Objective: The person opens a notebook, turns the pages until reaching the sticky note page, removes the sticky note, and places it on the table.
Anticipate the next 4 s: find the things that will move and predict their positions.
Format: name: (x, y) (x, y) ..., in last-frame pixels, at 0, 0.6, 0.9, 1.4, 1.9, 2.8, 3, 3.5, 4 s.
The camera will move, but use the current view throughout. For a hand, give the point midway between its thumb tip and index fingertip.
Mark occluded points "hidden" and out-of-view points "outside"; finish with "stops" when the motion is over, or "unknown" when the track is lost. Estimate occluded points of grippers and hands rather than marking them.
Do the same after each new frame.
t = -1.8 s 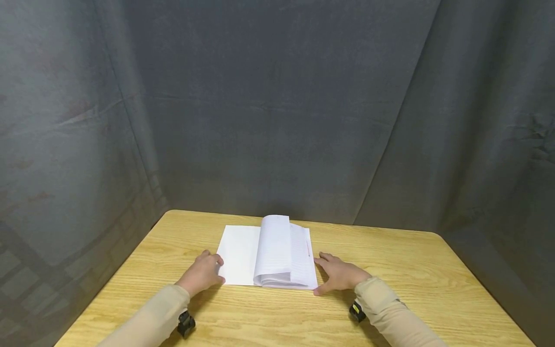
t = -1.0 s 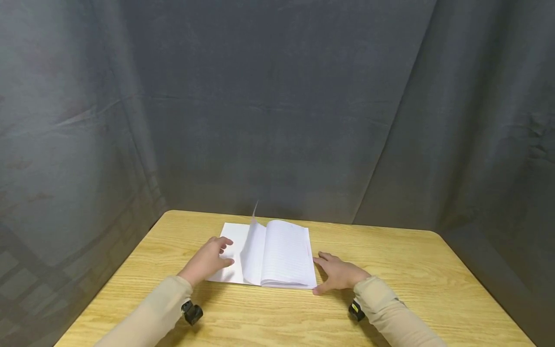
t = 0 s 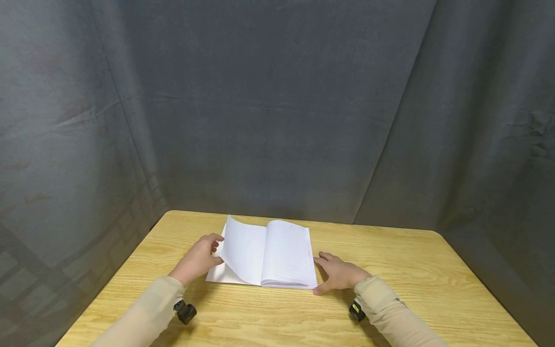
left hand: (223, 253) (218, 244) (223, 245) (265, 248) (301, 271) (303, 283) (302, 274) (283, 255) (239, 247)

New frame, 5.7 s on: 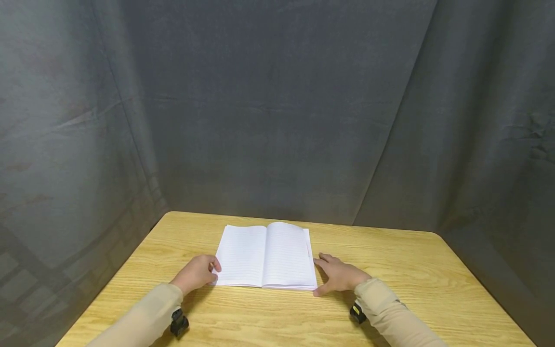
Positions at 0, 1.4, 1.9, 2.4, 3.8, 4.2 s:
left hand: (217, 280) (292, 263) (311, 289) (311, 289) (305, 273) (291, 257)

